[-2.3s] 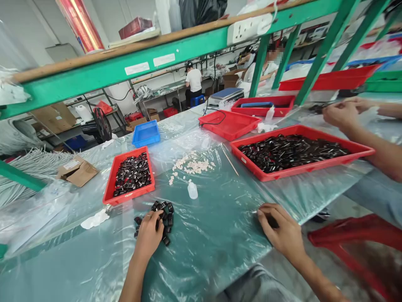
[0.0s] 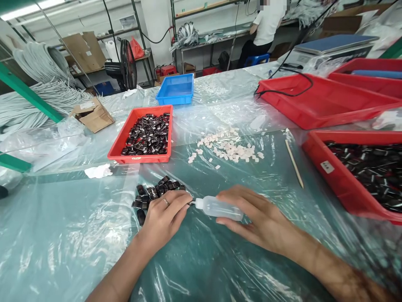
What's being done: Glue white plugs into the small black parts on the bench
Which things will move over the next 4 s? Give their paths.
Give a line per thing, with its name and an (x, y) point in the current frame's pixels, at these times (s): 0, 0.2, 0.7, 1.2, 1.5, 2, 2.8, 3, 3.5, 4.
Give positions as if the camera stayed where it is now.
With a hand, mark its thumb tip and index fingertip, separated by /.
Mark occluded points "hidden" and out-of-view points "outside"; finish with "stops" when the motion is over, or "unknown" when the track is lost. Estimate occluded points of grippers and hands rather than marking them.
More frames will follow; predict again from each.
translucent glue bottle: (220, 208) (224, 209) (225, 213) (227, 215) (228, 217) (227, 215) (229, 207) (231, 204) (227, 214) (226, 216)
left hand: (185, 204)/(193, 199) (188, 206)/(195, 201) (187, 206)/(195, 203) (189, 208)/(198, 202) (190, 208)/(196, 203) (191, 209)/(197, 203) (183, 207)/(193, 194) (186, 205)/(194, 195) (189, 208)/(194, 208) (192, 208)/(196, 208)
right hand: (220, 217)/(215, 203) (223, 216)/(217, 200) (226, 218)/(219, 204) (227, 221)/(220, 208) (228, 222)/(217, 210) (229, 220)/(224, 209) (228, 213)/(229, 200) (228, 211)/(229, 197) (227, 220)/(225, 209) (226, 222)/(225, 210)

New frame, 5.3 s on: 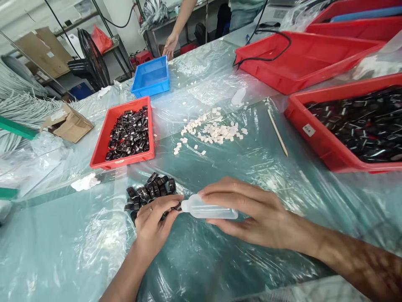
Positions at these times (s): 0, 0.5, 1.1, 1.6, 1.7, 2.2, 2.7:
translucent glue bottle: (209, 208) (206, 210) (206, 215) (211, 213) (212, 214) (215, 224) (204, 162)
small black plastic part: (174, 209) (175, 206) (173, 209) (177, 208) (177, 209) (173, 207) (165, 196)
left hand: (178, 207)/(180, 205) (178, 206)/(179, 205) (178, 210)/(179, 207) (177, 207)/(181, 207) (177, 207)/(182, 207) (175, 206)/(178, 205) (167, 200)/(168, 194)
right hand: (213, 216)/(199, 206) (214, 216)/(191, 210) (212, 223)/(200, 216) (213, 222)/(201, 209) (213, 221)/(201, 208) (214, 230)/(213, 217) (208, 162)/(203, 158)

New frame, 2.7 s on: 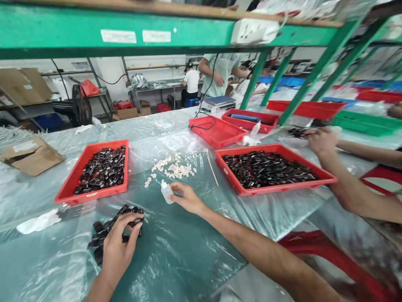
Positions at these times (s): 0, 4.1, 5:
small black plastic part: (135, 221) hidden (151, 243)
right hand: (170, 194)/(166, 191) (190, 163)/(191, 161) (172, 183)/(176, 184)

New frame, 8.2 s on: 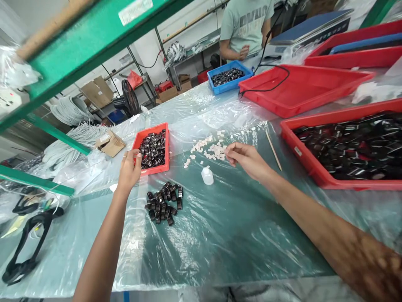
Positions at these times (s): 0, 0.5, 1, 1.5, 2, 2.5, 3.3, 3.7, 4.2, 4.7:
translucent glue bottle: (207, 176) (207, 176) (199, 186) (196, 190) (191, 194) (192, 195) (198, 185) (201, 177) (197, 186) (193, 195)
left hand: (140, 156)/(140, 155) (182, 192)/(180, 192) (175, 189)/(181, 195) (179, 192)/(184, 191) (179, 195)/(183, 191) (179, 197)/(184, 192) (178, 198)/(182, 193) (183, 196)/(183, 192) (183, 195)/(180, 195) (181, 195)/(181, 198)
right hand: (220, 153)/(226, 157) (215, 178)/(209, 169) (205, 192)/(202, 184) (203, 195)/(195, 188) (201, 199)/(185, 189) (202, 199)/(190, 192) (203, 191)/(196, 182) (204, 177)/(199, 174) (202, 191)/(195, 184) (203, 202)/(188, 194)

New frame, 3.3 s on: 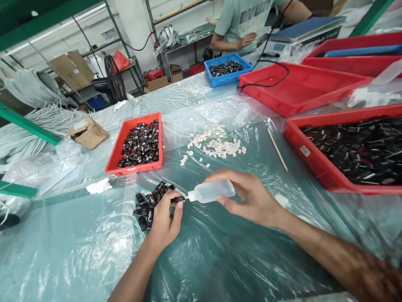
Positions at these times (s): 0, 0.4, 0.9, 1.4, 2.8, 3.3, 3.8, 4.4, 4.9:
translucent glue bottle: (212, 190) (216, 178) (207, 190) (205, 204) (202, 184) stops
small black plastic part: (178, 200) (179, 200) (175, 201) (178, 203) (178, 203) (184, 207) (195, 212) (196, 217) (186, 222)
tiny white plug: hidden hidden hidden hidden hidden hidden (216, 167) (199, 217) hidden
left hand: (179, 202)/(183, 197) (185, 200)/(184, 196) (184, 199)/(181, 200) (181, 200)/(183, 203) (183, 202)/(181, 203) (186, 210)/(187, 207) (199, 217)/(199, 212) (200, 223)/(197, 220) (192, 218)/(192, 220)
right hand: (214, 196)/(206, 185) (215, 179)/(207, 173) (210, 195)/(201, 186) (213, 210)/(197, 202) (204, 191)/(201, 177) (227, 157)/(220, 157) (220, 168)/(217, 170) (208, 219)/(193, 218) (201, 230)/(197, 224)

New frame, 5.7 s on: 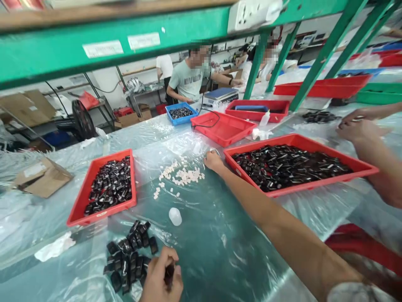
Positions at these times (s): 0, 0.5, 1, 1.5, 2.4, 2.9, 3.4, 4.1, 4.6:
small black plastic part: (169, 273) (166, 272) (164, 272) (164, 261) (174, 267) (178, 273) (137, 267) hidden hidden
tiny white plug: hidden hidden (175, 234) (173, 253) (177, 266) hidden hidden hidden hidden

